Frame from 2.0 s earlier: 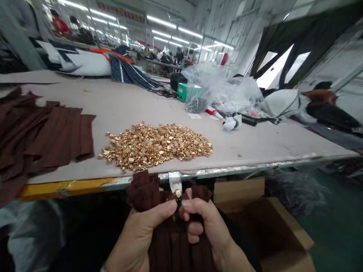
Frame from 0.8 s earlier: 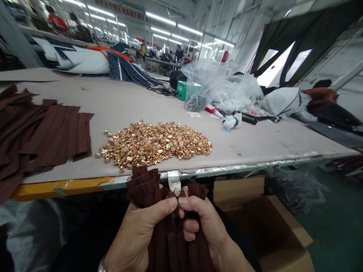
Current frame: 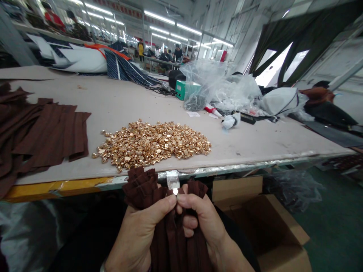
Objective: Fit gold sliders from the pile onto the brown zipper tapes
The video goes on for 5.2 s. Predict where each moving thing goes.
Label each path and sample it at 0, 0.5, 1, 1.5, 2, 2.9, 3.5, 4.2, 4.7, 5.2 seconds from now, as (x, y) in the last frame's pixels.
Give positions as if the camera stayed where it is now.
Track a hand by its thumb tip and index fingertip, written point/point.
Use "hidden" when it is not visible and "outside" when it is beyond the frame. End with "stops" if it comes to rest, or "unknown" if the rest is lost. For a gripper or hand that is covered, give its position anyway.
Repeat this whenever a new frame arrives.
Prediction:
large bundle of brown zipper tapes: (143, 191) (141, 195) (140, 200) (151, 216) (143, 212) (141, 213) (138, 213) (148, 213) (146, 206) (147, 206)
small bundle of brown zipper tapes: (196, 190) (199, 189) (182, 162) (193, 204) (182, 157) (188, 160) (204, 182) (200, 234) (193, 220) (192, 204)
brown zipper tape: (175, 227) (176, 222) (176, 215) hidden hidden hidden hidden hidden hidden hidden
gold zipper slider: hidden hidden hidden hidden hidden hidden (185, 180) (175, 217) (173, 200) (172, 195)
left hand: (180, 195)/(177, 197) (175, 192)/(167, 183) (171, 201)/(165, 189) (183, 231)/(176, 227) (172, 220)/(166, 218) (170, 225)/(166, 218) (167, 217)/(164, 212) (177, 213)/(182, 215) (177, 205)/(176, 201) (177, 208)/(176, 205)
right hand: (179, 196)/(184, 208) (181, 186)/(186, 199) (177, 164)/(181, 169) (167, 226)/(179, 220) (179, 160)/(182, 160) (184, 163)/(189, 169) (187, 183)/(189, 188) (183, 224)/(171, 222) (184, 208)/(169, 201) (177, 200)/(170, 197)

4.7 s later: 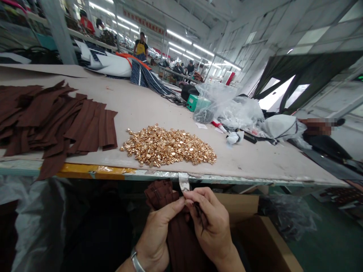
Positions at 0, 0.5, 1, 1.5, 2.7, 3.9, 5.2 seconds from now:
large bundle of brown zipper tapes: (161, 198) (163, 197) (163, 207) (157, 205) (155, 188) (160, 184) (160, 193)
small bundle of brown zipper tapes: (201, 214) (201, 201) (204, 212) (211, 214) (210, 202) (207, 194) (192, 174)
brown zipper tape: hidden hidden hidden (185, 241) (185, 226) (186, 218) (188, 214)
gold zipper slider: (184, 196) (184, 192) (186, 190) (186, 190) (186, 190) (186, 189) (193, 206)
left hand: (187, 201)/(185, 198) (188, 203)/(186, 201) (192, 225)/(187, 212) (184, 214)/(175, 206) (185, 195)/(173, 194) (186, 192)/(180, 191) (188, 202)/(181, 201)
right hand: (193, 205)/(182, 195) (189, 196)/(182, 193) (180, 215)/(184, 212) (191, 215)/(189, 214) (195, 199)/(196, 212) (192, 192)/(195, 201) (181, 175)/(186, 184)

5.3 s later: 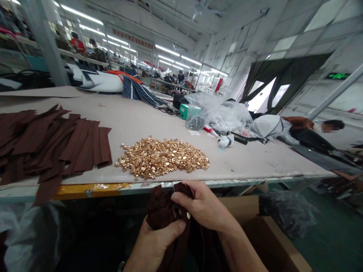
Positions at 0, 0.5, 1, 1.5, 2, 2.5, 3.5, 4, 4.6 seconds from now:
small bundle of brown zipper tapes: (184, 192) (192, 173) (202, 195) (197, 226) (193, 229) (194, 223) (197, 208) stops
gold zipper slider: hidden hidden (185, 191) (180, 204) stops
left hand: (187, 218)/(180, 211) (182, 223)/(173, 225) (177, 224)/(174, 221) (182, 227)/(179, 225) (179, 219)/(178, 214) (181, 219)/(178, 212) (183, 228)/(179, 224) (180, 221)/(174, 211) (180, 217)/(175, 209)
right hand: (173, 199)/(178, 206) (189, 172)/(192, 177) (187, 188)/(189, 194) (189, 216)/(182, 217) (188, 220)/(180, 216) (194, 212)/(179, 211) (185, 205)/(180, 203) stops

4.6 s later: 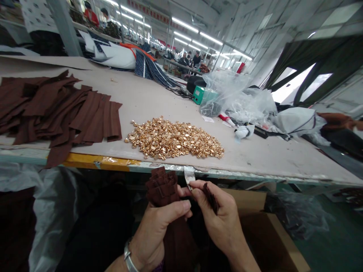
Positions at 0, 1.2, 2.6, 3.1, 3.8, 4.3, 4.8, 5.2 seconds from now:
large bundle of brown zipper tapes: (163, 190) (175, 205) (168, 188) (173, 183) (173, 180) (174, 178) stops
small bundle of brown zipper tapes: (210, 199) (213, 223) (218, 200) (214, 196) (215, 194) (213, 191) stops
brown zipper tape: hidden hidden (192, 232) (192, 224) (192, 224) (191, 222) (191, 222) (191, 219)
left hand: (190, 204)/(185, 194) (207, 235)/(199, 214) (189, 198)/(188, 210) (195, 198)/(195, 202) (192, 198)/(192, 204) (192, 195)/(201, 202) (192, 198)/(201, 204) (192, 194)/(200, 202)
right hand: (196, 194)/(190, 188) (186, 229)/(190, 227) (206, 200)/(201, 216) (199, 196)/(200, 211) (200, 196)/(202, 211) (198, 194)/(201, 209) stops

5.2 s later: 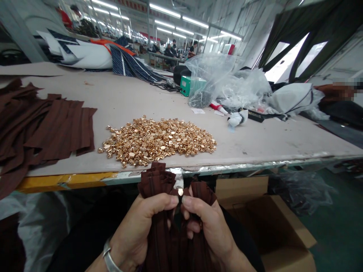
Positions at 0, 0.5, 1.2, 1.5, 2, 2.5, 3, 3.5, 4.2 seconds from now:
small bundle of brown zipper tapes: (202, 193) (202, 194) (202, 194) (202, 194) (201, 194) (202, 193) (201, 198) (202, 201) (198, 193)
left hand: (179, 202)/(187, 211) (180, 199)/(187, 206) (180, 202)/(187, 208) (180, 200)/(183, 203) (179, 199)/(180, 210) (180, 201)/(183, 214) (178, 202)/(176, 207) (179, 199)/(175, 205) (179, 198)/(178, 203)
right hand: (185, 199)/(189, 216) (185, 199)/(188, 216) (185, 199)/(187, 218) (185, 199)/(187, 217) (185, 200)/(186, 217) (183, 198)/(185, 217) (180, 193)/(179, 199) (183, 200)/(187, 208) (180, 193)/(185, 208)

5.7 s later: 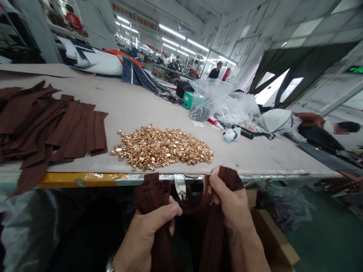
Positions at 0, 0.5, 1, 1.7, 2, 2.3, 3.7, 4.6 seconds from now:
large bundle of brown zipper tapes: (153, 196) (165, 271) (165, 271) outside (142, 270) (145, 269) (149, 208) (156, 201)
small bundle of brown zipper tapes: (228, 180) (244, 239) (229, 251) (219, 263) (221, 257) (218, 247) (190, 164) (202, 218)
brown zipper tape: (193, 210) (201, 250) (191, 259) (179, 259) (182, 251) (183, 247) hidden hidden
gold zipper slider: hidden (208, 242) (187, 244) (178, 244) (181, 241) (183, 238) hidden hidden
left hand: (178, 203)/(177, 209) (189, 254)/(190, 249) (183, 257)/(185, 243) (172, 261)/(171, 260) (175, 243)/(172, 248) (181, 239)/(175, 248) (175, 217)/(167, 218) (181, 206)/(178, 208)
right hand: (210, 173)/(210, 182) (218, 236)/(226, 243) (200, 252)/(204, 259) (185, 269)/(184, 258) (190, 259)/(187, 259) (186, 253)/(187, 251) (189, 163)/(189, 163) (188, 210)/(179, 204)

